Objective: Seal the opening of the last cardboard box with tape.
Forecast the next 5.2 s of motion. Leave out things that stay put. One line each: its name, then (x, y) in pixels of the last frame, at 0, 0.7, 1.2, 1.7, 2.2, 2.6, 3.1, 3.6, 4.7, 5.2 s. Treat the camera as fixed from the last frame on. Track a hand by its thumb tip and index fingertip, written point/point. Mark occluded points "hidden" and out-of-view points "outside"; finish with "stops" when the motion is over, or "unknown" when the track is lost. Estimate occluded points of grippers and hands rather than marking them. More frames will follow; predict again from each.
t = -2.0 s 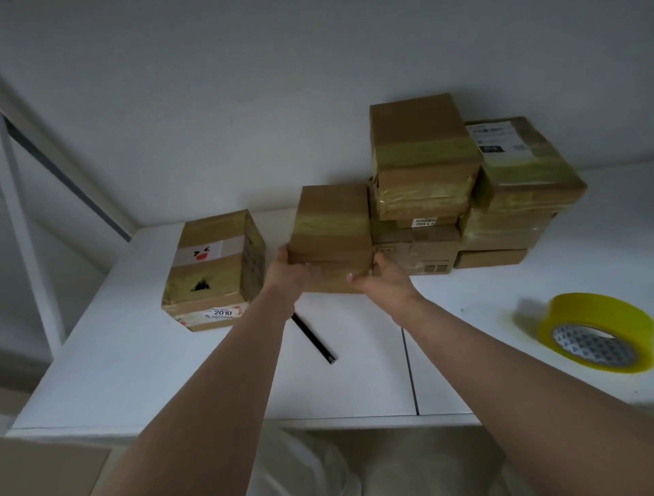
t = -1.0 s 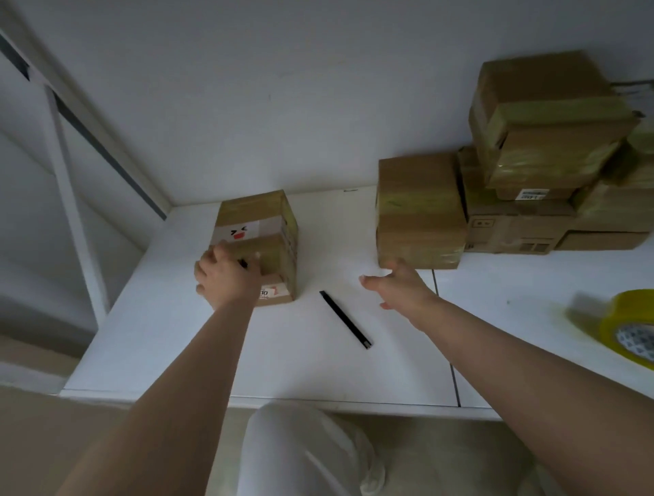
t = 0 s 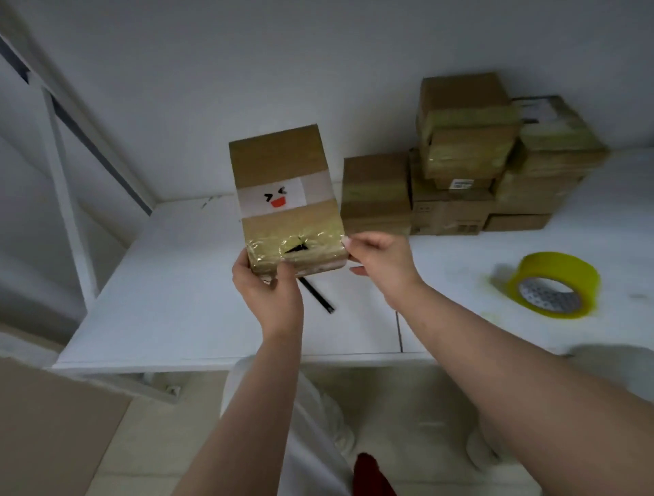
cardboard box with cartoon face sticker: (287, 202) (429, 287) stops
yellow tape roll: (554, 284) (554, 284) (554, 284) (554, 284) (554, 284) (554, 284) (551, 299) (553, 321) (612, 321) (599, 317)
left hand: (279, 268)/(255, 248) (419, 326)/(395, 307) (425, 348)/(433, 308) (419, 356)/(425, 312) (422, 359)/(426, 311) (433, 313)/(430, 291) (427, 312)/(433, 293) (430, 317)/(439, 290) (442, 323)/(435, 287) (467, 264)/(454, 278)
right hand: (342, 239)/(342, 241) (486, 333)/(480, 322) (470, 350)/(460, 297) (470, 378)/(452, 324) (450, 361)/(435, 305) (512, 248)/(515, 240) (515, 280)/(535, 276) (510, 302)/(516, 291) (568, 277)/(561, 278) (567, 294)/(523, 278)

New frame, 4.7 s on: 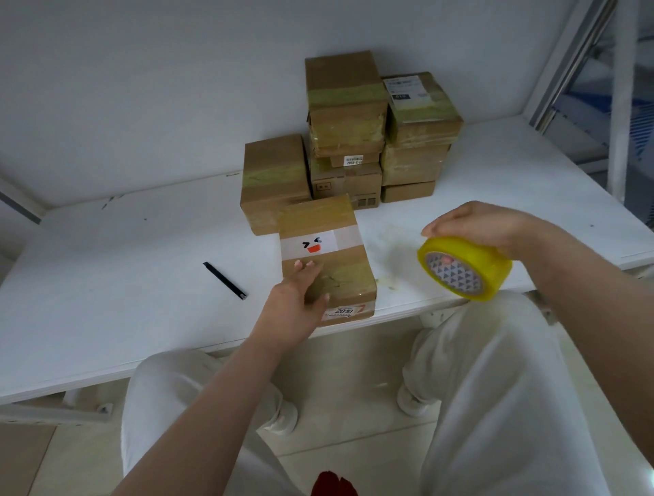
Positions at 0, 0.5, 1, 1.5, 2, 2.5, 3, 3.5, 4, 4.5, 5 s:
yellow tape roll: (464, 267) (431, 266) (408, 268) (387, 266) (375, 261) (404, 270) (395, 264) (394, 266) (398, 278) (399, 281) (432, 282)
black utility knife: (225, 280) (225, 280) (225, 280) (225, 280) (225, 280) (225, 280) (221, 272) (216, 265) (322, 273) (344, 272) (335, 261)
left hand: (327, 290)/(322, 259) (330, 233)/(322, 247) (311, 256)/(309, 260) (307, 272)/(302, 271) (300, 265)/(279, 240) (369, 328)/(346, 258) (243, 259)/(222, 259) (224, 285)/(219, 277) (318, 277)/(313, 292) (338, 275)/(335, 289) (331, 264)/(333, 280)
right hand: (423, 234)/(422, 236) (397, 247)/(374, 239) (367, 251)/(359, 250) (334, 262)/(353, 257) (327, 257)/(353, 250) (364, 259)/(378, 259) (361, 256)/(364, 259) (358, 258)/(361, 262) (364, 260)/(362, 263) (363, 260)/(360, 265) (393, 251)/(385, 251)

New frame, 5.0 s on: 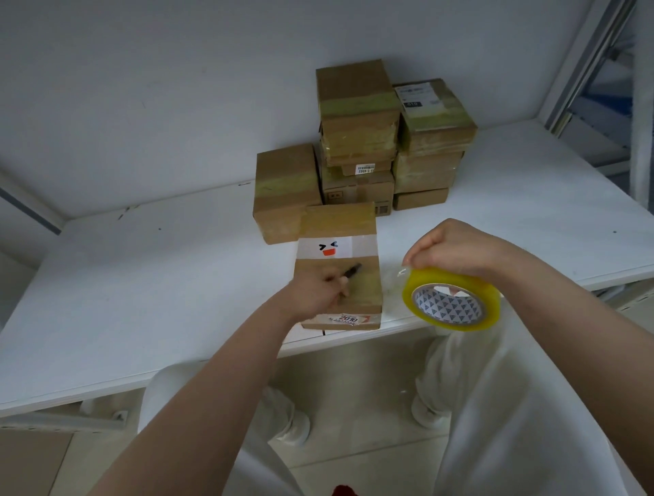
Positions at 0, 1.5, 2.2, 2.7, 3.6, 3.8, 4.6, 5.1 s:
cardboard box with cartoon face sticker: (338, 266) (338, 266) (338, 266) (338, 266) (341, 263) (341, 263) (314, 264) (308, 265)
yellow tape roll: (451, 298) (402, 291) (434, 290) (422, 301) (446, 314) (446, 316) (346, 255) (354, 258)
black utility knife: (348, 273) (261, 285) stops
left hand: (344, 275)/(346, 292) (358, 247)/(349, 263) (284, 264)/(273, 280) (284, 290)/(279, 300) (391, 271)/(334, 240) (388, 277)/(336, 242) (284, 263)/(282, 257) (333, 310)/(294, 234)
right hand: (408, 262)/(400, 263) (366, 256)/(362, 251) (384, 260)/(402, 264) (380, 274)/(394, 279) (402, 288)/(418, 291) (413, 285)/(429, 300) (314, 218)/(338, 239) (307, 225)/(347, 242)

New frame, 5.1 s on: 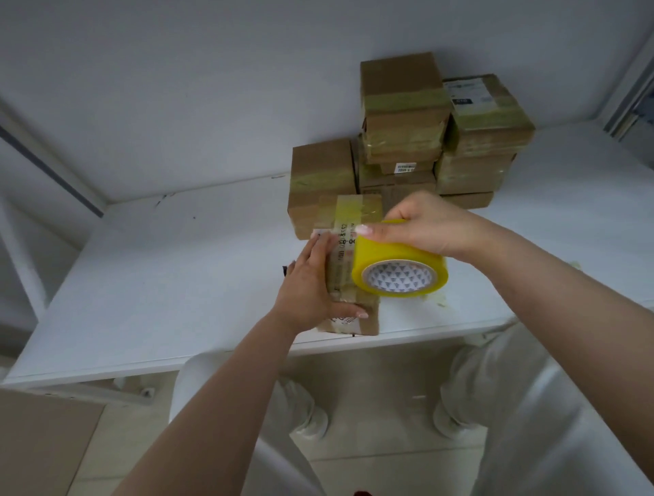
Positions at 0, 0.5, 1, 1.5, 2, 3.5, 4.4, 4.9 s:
cardboard box with cartoon face sticker: (345, 265) (353, 262) (351, 260) (382, 268) (370, 270) (399, 265) (396, 263) (389, 260)
yellow tape roll: (400, 263) (420, 301) (422, 300) (386, 267) (382, 275) (422, 253) (480, 307) (476, 306)
left hand: (370, 314)/(332, 232) (371, 310)/(335, 232) (373, 314)/(389, 265) (376, 319)/(355, 263) (360, 316)/(343, 267) (398, 305)/(374, 257) (394, 308)/(380, 256) (440, 303)/(432, 245)
right hand: (353, 226)/(391, 245) (391, 268)/(414, 288) (405, 262)/(416, 285) (365, 240)/(375, 254) (352, 246)/(371, 262) (404, 217)/(412, 233) (445, 278)/(460, 290) (438, 275)/(459, 289)

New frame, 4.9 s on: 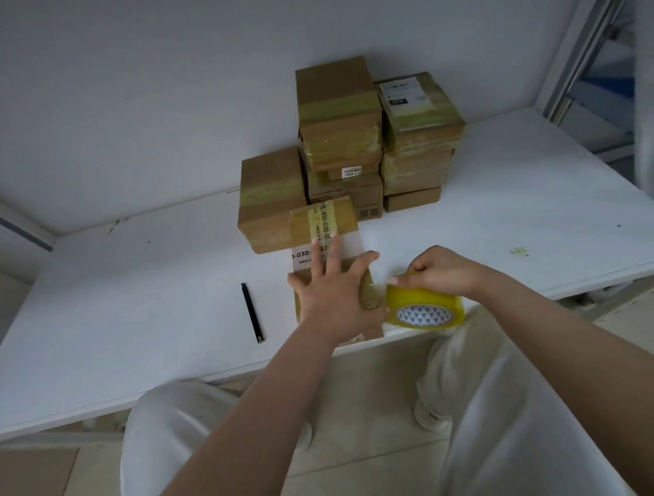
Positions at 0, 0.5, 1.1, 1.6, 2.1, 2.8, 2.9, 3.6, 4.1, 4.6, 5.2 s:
cardboard box with cartoon face sticker: (333, 270) (305, 284) (304, 285) (307, 283) (310, 274) (309, 284) (305, 283) (316, 280) (330, 275) (312, 289) (316, 288)
yellow tape roll: (424, 305) (308, 297) (408, 295) (392, 315) (395, 291) (306, 285) (354, 271) (392, 301) (367, 273) (289, 304) (404, 304)
left hand: (388, 307)/(376, 249) (299, 330)/(281, 277) (300, 333)/(283, 276) (332, 335)/(299, 258) (359, 323)/(350, 273) (311, 323)/(296, 283) (310, 323)/(293, 273) (355, 335)/(336, 244) (352, 319)/(334, 257) (309, 340)/(292, 296) (311, 341)/(292, 283)
right hand: (384, 279)/(409, 289) (272, 276)/(292, 290) (368, 269)/(392, 281) (364, 287)/(381, 298) (369, 261)/(386, 274) (275, 263)/(303, 270) (306, 253)/(334, 257) (361, 274)/(376, 284) (325, 249)/(349, 254) (250, 284)/(283, 290) (368, 289)/(392, 292)

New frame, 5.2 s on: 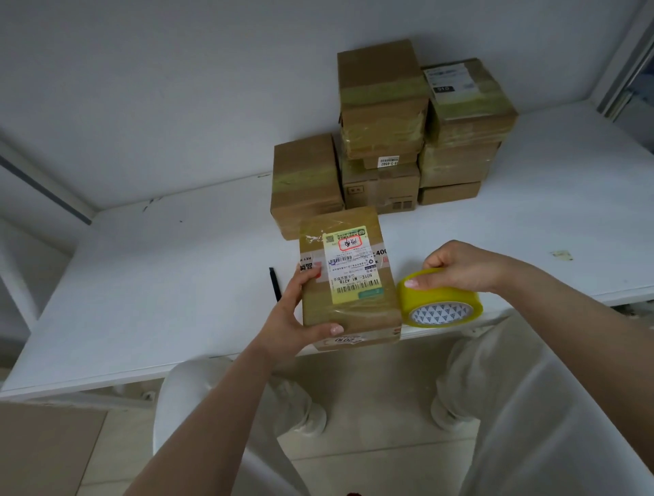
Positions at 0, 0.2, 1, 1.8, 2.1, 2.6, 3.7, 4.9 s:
cardboard box with cartoon face sticker: (348, 277) (350, 276) (391, 263) (372, 263) (373, 263) (354, 274) stops
yellow tape roll: (439, 301) (440, 301) (400, 246) (458, 293) (459, 291) (376, 271) (440, 299) (467, 312)
left hand: (342, 330)/(324, 271) (358, 332)/(334, 261) (394, 306)/(373, 247) (370, 308)/(354, 259) (425, 319)/(415, 232) (358, 316)/(338, 253) (336, 328)/(321, 259) (275, 293)/(263, 290)
right hand: (403, 282)/(427, 288) (402, 279)/(425, 287) (373, 213)/(392, 229) (430, 263)/(445, 275) (427, 262)/(441, 275) (362, 244)/(367, 256) (417, 275)/(428, 284) (413, 298)/(413, 293)

